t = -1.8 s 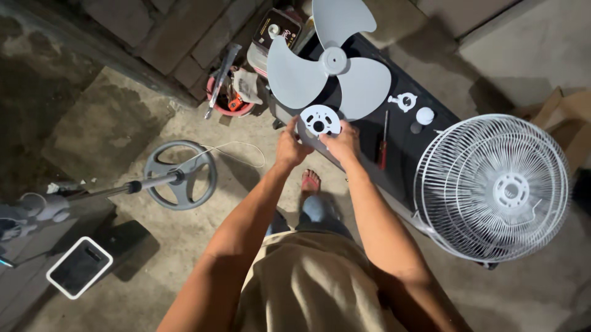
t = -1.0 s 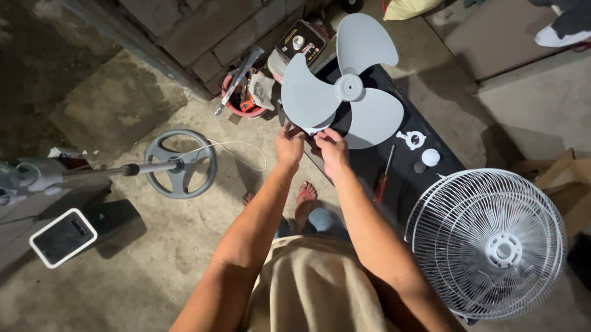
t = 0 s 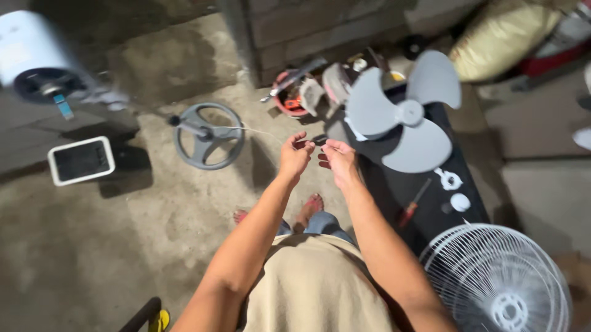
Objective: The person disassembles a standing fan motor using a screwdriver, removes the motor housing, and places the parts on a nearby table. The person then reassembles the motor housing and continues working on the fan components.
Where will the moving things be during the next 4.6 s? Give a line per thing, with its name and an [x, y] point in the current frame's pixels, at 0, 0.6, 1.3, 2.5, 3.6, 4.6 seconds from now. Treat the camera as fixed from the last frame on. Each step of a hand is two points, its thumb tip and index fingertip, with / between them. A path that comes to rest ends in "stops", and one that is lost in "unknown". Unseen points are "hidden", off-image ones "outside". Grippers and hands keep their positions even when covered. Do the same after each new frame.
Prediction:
light blue motor housing: [32, 53] [32, 53] [32, 53] [9, 46] [12, 45] [42, 54]
fan stand with motor: [152, 113] [152, 113] [152, 113] [163, 119] stops
left hand: [312, 145]/[305, 134] [198, 152]/[194, 142] [118, 146]/[117, 140] [17, 62]/[26, 63] [4, 60]/[17, 54] [21, 34]/[55, 35]
right hand: [325, 147]/[326, 142] [216, 149]/[220, 143] [129, 122]/[136, 117] [30, 47]/[58, 46] [42, 57]/[76, 50] [40, 63]/[64, 61]

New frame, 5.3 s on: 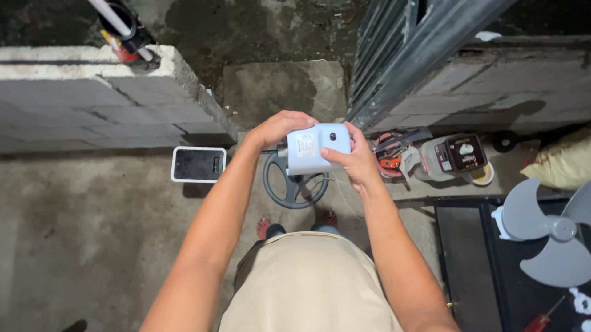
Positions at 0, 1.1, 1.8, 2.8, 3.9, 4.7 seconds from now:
light blue motor housing: [319, 148] [318, 157] [325, 142] [316, 150] [324, 172] [324, 172]
fan stand with motor: [297, 177] [300, 181] [306, 173] [294, 176] [315, 193] [315, 193]
left hand: [309, 123]/[317, 126] [311, 170]/[283, 165] [318, 148]/[297, 135] [313, 142]/[294, 123] [366, 213]/[337, 192] outside/[577, 318]
right hand: [323, 152]/[343, 124] [321, 139]/[311, 133] [340, 127]/[328, 122] [339, 148]/[334, 139] [389, 192]/[380, 185] outside/[580, 329]

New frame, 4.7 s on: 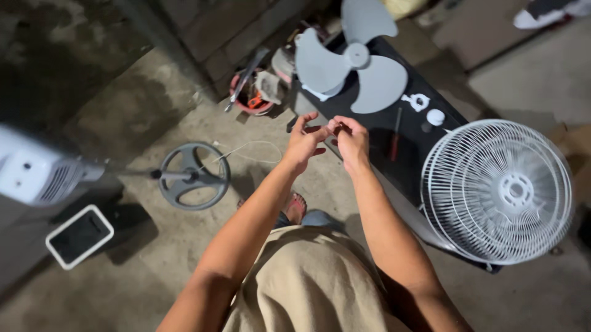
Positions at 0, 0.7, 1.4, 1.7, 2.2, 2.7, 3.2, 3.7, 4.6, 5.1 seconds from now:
red-handled screwdriver: [395, 137] [394, 136] [387, 142] [372, 133] [273, 118] [163, 149] [125, 148] [94, 113] [57, 99] [64, 111]
light blue motor housing: [32, 172] [32, 172] [32, 172] [32, 172] [32, 172] [32, 172] [3, 144] outside outside outside
fan stand with motor: [148, 174] [148, 174] [148, 174] [148, 174] [148, 174] [148, 174] [148, 174] [138, 177] [100, 147] [94, 143]
left hand: [330, 127]/[316, 115] [383, 137]/[371, 132] [384, 139]/[376, 133] [368, 134]/[361, 127] [269, 125]/[261, 115] [68, 184]/[34, 175] [18, 180]/outside outside outside outside
right hand: [333, 124]/[335, 120] [400, 142]/[412, 139] [392, 151]/[400, 154] [380, 137]/[382, 145] [268, 140]/[274, 135] [123, 188]/[126, 180] [67, 191]/[64, 176] [6, 135]/[7, 116] outside outside

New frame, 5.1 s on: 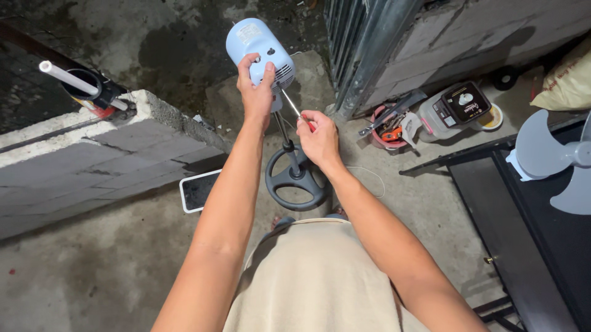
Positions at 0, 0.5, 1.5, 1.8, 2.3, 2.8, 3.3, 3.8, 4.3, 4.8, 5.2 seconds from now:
red-handled screwdriver: [299, 114] [300, 115] [300, 115] [297, 119] [298, 114] [300, 116] [298, 120] [299, 130] stops
light blue motor housing: [260, 53] [261, 54] [262, 57] [260, 57] [263, 59] [262, 59] [263, 59] [265, 60] stops
left hand: [271, 66]/[259, 59] [272, 65]/[259, 57] [273, 67]/[259, 59] [271, 68]/[258, 60] [275, 70]/[261, 62] [272, 70]/[259, 62] [274, 70]/[261, 62] [276, 74]/[261, 64] stops
right hand: [300, 121]/[302, 115] [300, 120]/[301, 113] [300, 120]/[300, 114] [303, 117]/[295, 122] [298, 128]/[304, 120] [299, 124]/[304, 122] [291, 122]/[300, 119] [291, 112]/[291, 124] [293, 115]/[295, 119] [291, 110]/[290, 116] [292, 107]/[287, 114]

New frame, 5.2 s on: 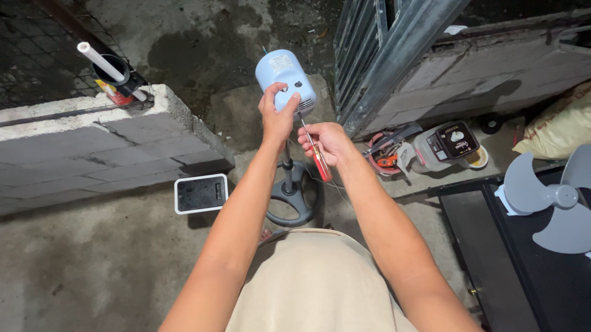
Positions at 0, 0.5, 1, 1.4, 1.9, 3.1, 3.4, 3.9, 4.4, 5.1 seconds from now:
red-handled screwdriver: [315, 150] [314, 152] [316, 152] [318, 154] [320, 155] [320, 158] [318, 158] [320, 157] [321, 159] [312, 165]

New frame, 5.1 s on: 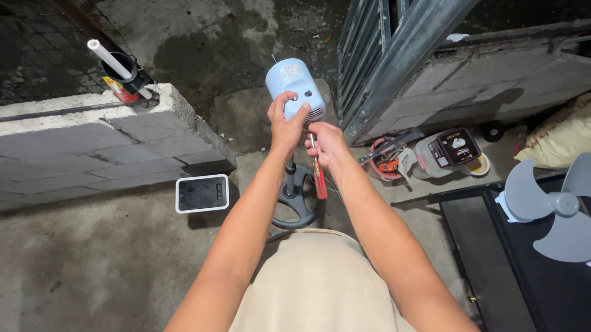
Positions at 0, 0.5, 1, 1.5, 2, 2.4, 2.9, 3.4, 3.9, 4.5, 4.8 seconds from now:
red-handled screwdriver: [317, 166] [312, 167] [316, 179] [320, 216] [316, 230] [314, 228] [315, 230] [311, 235] [313, 241] [321, 265] [338, 274]
light blue motor housing: [295, 90] [293, 92] [297, 107] [294, 147] [293, 161] [290, 163] [288, 164] [286, 168] [290, 176] [306, 196] [325, 206]
fan stand with motor: [290, 166] [290, 167] [292, 183] [300, 228] [296, 244] [288, 251] stops
left hand: [306, 108]/[295, 97] [305, 110]/[293, 98] [308, 128]/[296, 115] [308, 169]/[294, 157] [308, 184]/[294, 170] [305, 184]/[291, 170] [302, 184]/[281, 165] [298, 189]/[275, 169] [304, 200]/[276, 177] [320, 223]/[286, 195] [342, 234]/[298, 206]
right hand: [308, 125]/[309, 126] [307, 125]/[307, 126] [311, 142]/[309, 145] [311, 181]/[313, 185] [310, 194]/[311, 198] [308, 195]/[308, 199] [308, 195]/[307, 198] [303, 197]/[305, 206] [308, 204]/[311, 212] [322, 224]/[324, 233] [341, 235]/[341, 239]

